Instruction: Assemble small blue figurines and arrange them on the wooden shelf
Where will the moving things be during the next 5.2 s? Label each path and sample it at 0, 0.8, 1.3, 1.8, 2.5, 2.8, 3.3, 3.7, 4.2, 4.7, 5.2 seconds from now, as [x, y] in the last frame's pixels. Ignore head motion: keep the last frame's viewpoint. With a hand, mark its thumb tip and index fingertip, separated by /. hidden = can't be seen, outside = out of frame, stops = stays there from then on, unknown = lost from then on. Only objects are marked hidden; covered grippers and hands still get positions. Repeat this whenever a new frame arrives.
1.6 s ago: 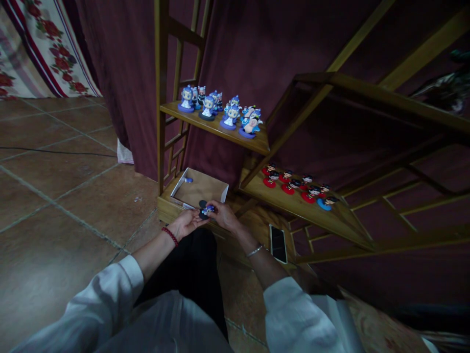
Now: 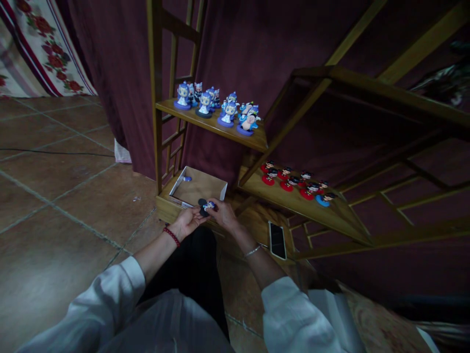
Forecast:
small blue and white figurine: [209, 205] [210, 207] [210, 208] [210, 211] [205, 213] [204, 212] [207, 206] [207, 200] [207, 196] stops
dark round figurine base: [203, 212] [205, 212] [205, 214] [205, 217] [202, 214] [201, 212] [199, 210] [199, 204] [199, 200] [198, 199] hidden
left hand: [201, 210]/[204, 207] [202, 211]/[202, 207] [203, 212]/[203, 208] [204, 217]/[204, 212] [202, 217]/[202, 213] [199, 215]/[200, 211] [197, 210]/[198, 207] [197, 204]/[198, 200] [195, 201]/[197, 197] [197, 199]/[199, 195] [202, 198]/[201, 197]
right hand: [207, 210]/[205, 203] [209, 210]/[206, 206] [209, 211]/[205, 208] [209, 214]/[205, 211] [206, 216]/[201, 211] [204, 214]/[200, 210] [206, 210]/[203, 204] [205, 204]/[205, 198] [205, 197]/[206, 192] stops

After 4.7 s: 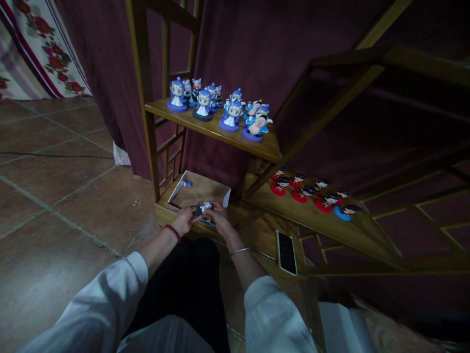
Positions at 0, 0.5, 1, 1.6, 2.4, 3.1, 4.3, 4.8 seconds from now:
small blue and white figurine: [206, 206] [206, 205] [205, 207] [206, 209] [208, 208] [210, 206] [198, 196] [198, 194]
right hand: [204, 209]/[208, 204] [204, 209]/[207, 202] [205, 205]/[206, 202] [207, 205]/[208, 205] [210, 205]/[211, 205] [208, 208]/[210, 203] [197, 199]/[196, 195] [198, 196]/[196, 194]

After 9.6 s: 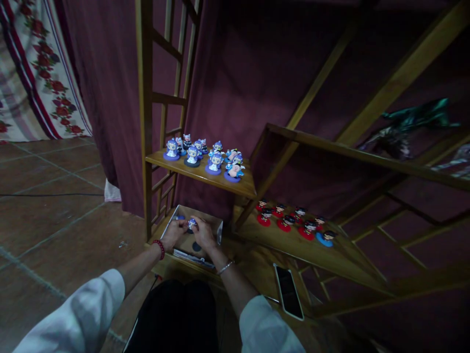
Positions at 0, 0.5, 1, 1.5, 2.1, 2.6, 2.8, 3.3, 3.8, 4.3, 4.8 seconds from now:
small blue and white figurine: [192, 225] [192, 224] [194, 220] [198, 217] [199, 211] [197, 205] [196, 204] [195, 198] [194, 195] [197, 190] [208, 177]
dark round figurine base: [190, 230] [190, 231] [193, 227] [198, 225] [199, 221] [196, 215] [196, 214] [193, 208] [193, 204] [195, 200] [206, 187]
left hand: [191, 227]/[191, 225] [191, 228]/[191, 227] [195, 228]/[194, 224] [197, 225]/[196, 221] [199, 219]/[195, 214] [197, 215]/[195, 209] [196, 215]/[195, 206] [191, 212]/[192, 202] [192, 210]/[194, 199] [194, 203]/[196, 193] [204, 191]/[205, 181]
right hand: [194, 227]/[190, 217] [193, 229]/[191, 218] [194, 226]/[192, 216] [194, 229]/[194, 213] [193, 226]/[196, 206] [191, 221]/[193, 198] [190, 219]/[192, 198] [189, 213]/[191, 192] [189, 210]/[193, 188] [190, 205]/[194, 180] [199, 192]/[206, 172]

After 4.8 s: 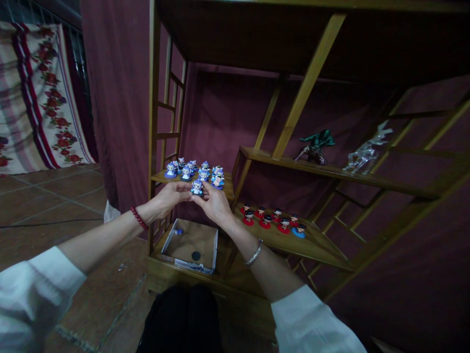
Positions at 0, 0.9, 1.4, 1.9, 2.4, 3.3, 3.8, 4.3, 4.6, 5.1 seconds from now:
small blue and white figurine: [198, 186] [191, 179] [190, 180] [189, 180] [189, 178] [189, 179] [190, 180] [191, 180] [191, 179] [197, 179]
dark round figurine base: [197, 193] [191, 186] [189, 187] [189, 187] [188, 186] [189, 186] [189, 186] [191, 186] [191, 186] [196, 185]
left hand: [195, 195]/[196, 189] [190, 187]/[189, 182] [188, 186]/[186, 182] [184, 183]/[183, 181] [170, 175]/[167, 169] [174, 178]/[177, 176] [179, 181]/[184, 179] [185, 191]/[188, 180] [187, 191]/[187, 178] [194, 189]/[193, 178]
right hand: [193, 197]/[196, 183] [187, 188]/[195, 173] [186, 188]/[191, 176] [185, 188]/[192, 172] [185, 187]/[192, 170] [186, 189]/[193, 174] [187, 188]/[193, 174] [188, 189]/[194, 173] [189, 188]/[194, 173] [195, 188]/[200, 171]

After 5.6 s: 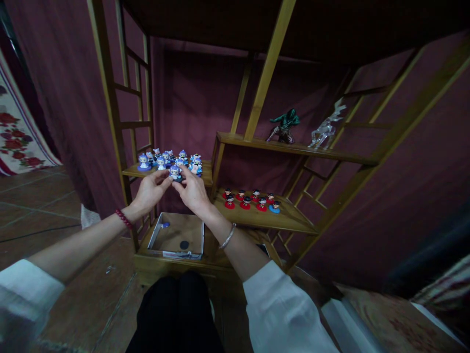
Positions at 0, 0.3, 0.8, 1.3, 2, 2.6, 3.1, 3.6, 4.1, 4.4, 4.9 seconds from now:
right hand: [174, 183]/[177, 166] [176, 183]/[179, 172] [180, 183]/[184, 172] [181, 183]/[184, 171] [187, 178]/[185, 168] [194, 170]/[193, 158] [194, 172]/[192, 159] [189, 169]/[187, 157] [181, 166]/[182, 159] [182, 166]/[183, 160] [179, 168]/[177, 160]

